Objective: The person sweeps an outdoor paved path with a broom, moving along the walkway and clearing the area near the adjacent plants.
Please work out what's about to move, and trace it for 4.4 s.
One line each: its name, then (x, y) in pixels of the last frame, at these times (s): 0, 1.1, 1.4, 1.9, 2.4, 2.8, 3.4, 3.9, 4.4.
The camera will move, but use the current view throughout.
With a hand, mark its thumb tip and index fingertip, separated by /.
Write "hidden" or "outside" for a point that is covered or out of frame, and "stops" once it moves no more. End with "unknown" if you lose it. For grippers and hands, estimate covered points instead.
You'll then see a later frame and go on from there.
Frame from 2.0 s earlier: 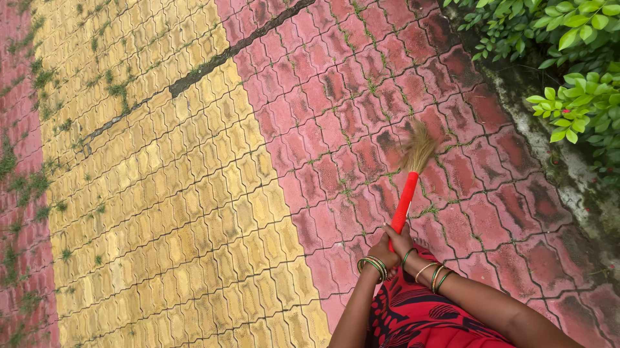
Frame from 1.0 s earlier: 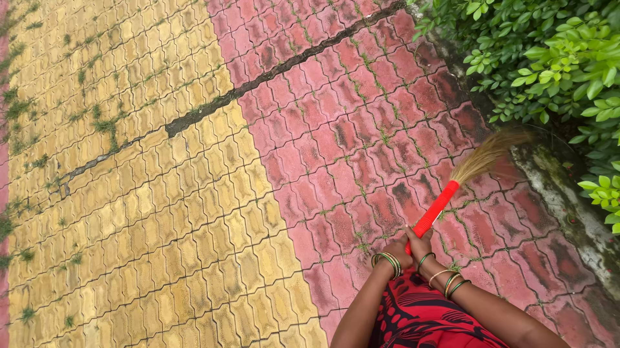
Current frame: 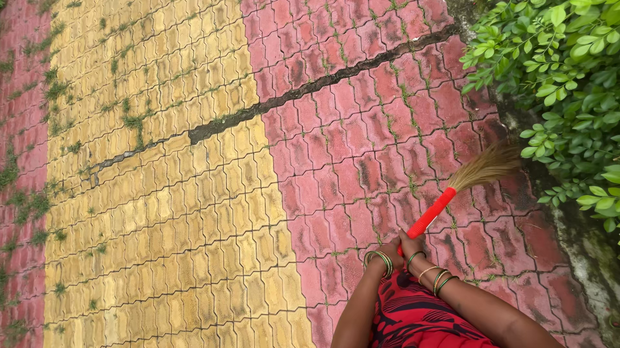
grass broom with red handle: (448, 195) (392, 108) (299, 101) (370, 65) (320, 18) (311, 25) outside outside outside
left hand: (403, 266)/(401, 238) (359, 181)/(363, 167) (337, 165)/(322, 154) (354, 117)/(353, 107) (331, 83)/(316, 73) (329, 59)/(325, 59) (314, 25)/(309, 21) outside/(306, 1) outside
right hand: (398, 225)/(412, 226) (354, 147)/(370, 145) (308, 147)/(316, 127) (342, 87)/(356, 91) (315, 60)/(325, 55) (307, 46)/(313, 51) (304, 2)/outside outside outside

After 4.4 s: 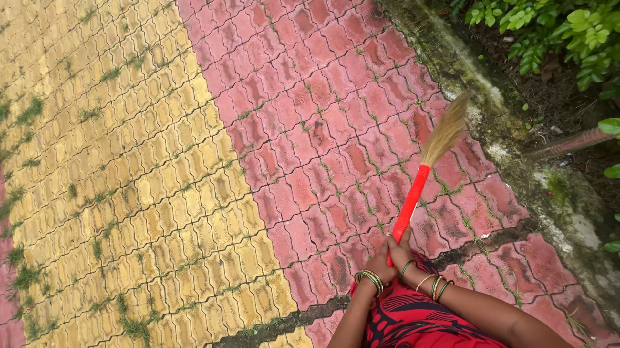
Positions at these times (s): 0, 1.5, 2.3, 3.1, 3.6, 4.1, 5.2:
grass broom with red handle: (423, 172) (248, 137) (262, 42) (291, 1) (182, 27) outside outside
left hand: (397, 272)/(391, 241) (293, 172)/(274, 170) (286, 109)/(273, 98) (263, 69)/(272, 56) (223, 47)/(214, 55) (243, 12)/(248, 8) outside
right hand: (389, 237)/(410, 225) (264, 168)/(266, 150) (265, 89)/(278, 74) (263, 42)/(283, 40) (199, 48)/(202, 40) outside outside

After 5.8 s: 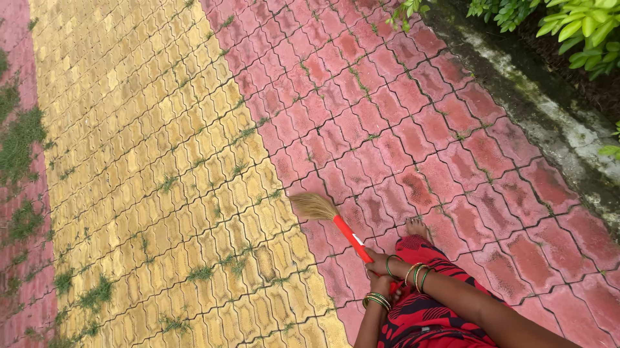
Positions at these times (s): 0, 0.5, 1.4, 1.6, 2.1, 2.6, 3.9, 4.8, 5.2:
grass broom with red handle: (339, 221) (458, 153) (389, 106) (378, 74) (277, 98) (348, 19) outside outside outside
left hand: (398, 273)/(374, 262) (411, 223)/(406, 200) (371, 168)/(368, 152) (356, 157)/(351, 134) (318, 121)/(308, 122) (327, 86)/(324, 69) (277, 44)/(269, 37) outside outside
right hand: (363, 264)/(362, 239) (408, 191)/(428, 193) (364, 141)/(375, 138) (351, 126)/(370, 118) (293, 125)/(295, 113) (323, 59)/(338, 57) (265, 28)/(275, 23) outside outside

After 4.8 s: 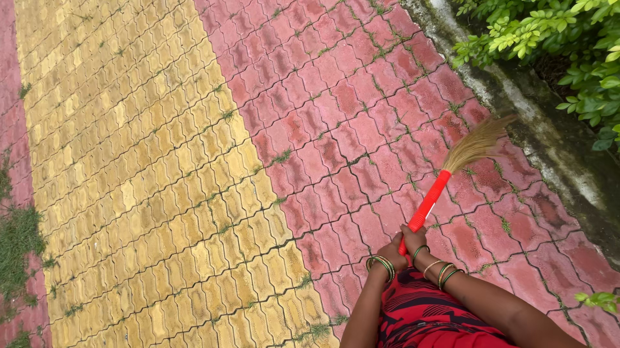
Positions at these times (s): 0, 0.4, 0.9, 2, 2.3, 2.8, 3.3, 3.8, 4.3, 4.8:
grass broom with red handle: (443, 178) (316, 180) (412, 140) (319, 99) (378, 50) (277, 69) (336, 19) (236, 19) outside outside
left hand: (405, 266)/(399, 231) (377, 236)/(355, 224) (374, 207)/(374, 183) (329, 111)/(324, 120) (327, 74)/(324, 87) (325, 39)/(327, 54) (293, 74)/(301, 79) (266, 50)/(271, 56) (294, 21)/(302, 26) (278, 1)/(275, 3)
right hand: (401, 222)/(412, 224) (343, 223)/(347, 209) (371, 174)/(387, 176) (341, 128)/(346, 112) (366, 87)/(380, 84) (311, 96)/(312, 78) (321, 52)/(336, 43) (252, 45)/(260, 44) (291, 14)/(300, 19) outside

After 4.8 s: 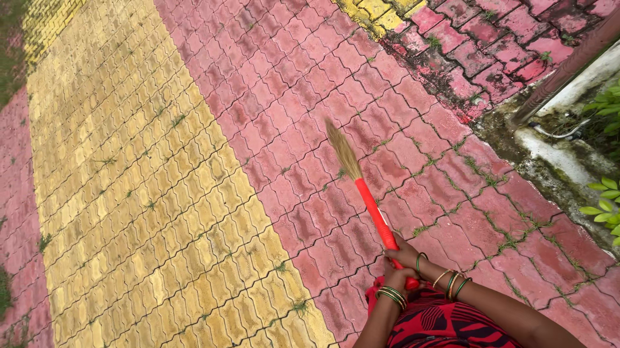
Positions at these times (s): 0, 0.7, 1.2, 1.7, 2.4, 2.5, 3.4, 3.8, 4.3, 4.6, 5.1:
grass broom with red handle: (361, 185) (399, 161) (289, 137) (354, 79) (254, 84) (267, 76) (233, 34) outside outside outside outside
left hand: (418, 274)/(395, 248) (366, 229)/(372, 209) (330, 182)/(318, 171) (332, 141)/(334, 125) (286, 94)/(278, 98) (285, 94)/(280, 96) (256, 53)/(251, 55) (270, 30)/(274, 26) (252, 5)/(245, 8) outside/(240, 3) outside
right hand: (382, 252)/(380, 228) (362, 191)/(366, 203) (301, 170)/(311, 167) (321, 107)/(334, 113) (268, 99)/(275, 101) (272, 93)/(280, 97) (239, 53)/(246, 55) (262, 7)/(268, 16) (239, 3)/(246, 4) outside/(232, 1) outside

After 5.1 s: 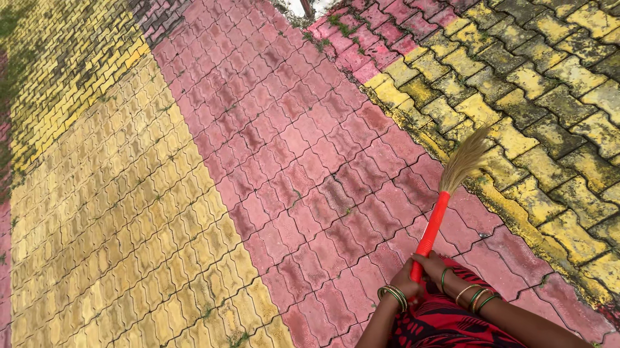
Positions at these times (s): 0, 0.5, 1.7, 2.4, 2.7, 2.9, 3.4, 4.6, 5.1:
grass broom with red handle: (443, 199) (355, 180) (460, 96) (386, 14) (456, 17) (496, 11) outside outside outside
left hand: (421, 293)/(415, 256) (384, 224)/(370, 211) (403, 122)/(421, 118) (380, 64)/(375, 57) (410, 47)/(419, 45) (425, 37)/(442, 35) outside outside outside
right hand: (411, 249)/(415, 253) (354, 209)/(356, 205) (412, 91)/(405, 103) (371, 26)/(379, 28) (419, 14)/(411, 22) (442, 15)/(438, 24) outside outside outside

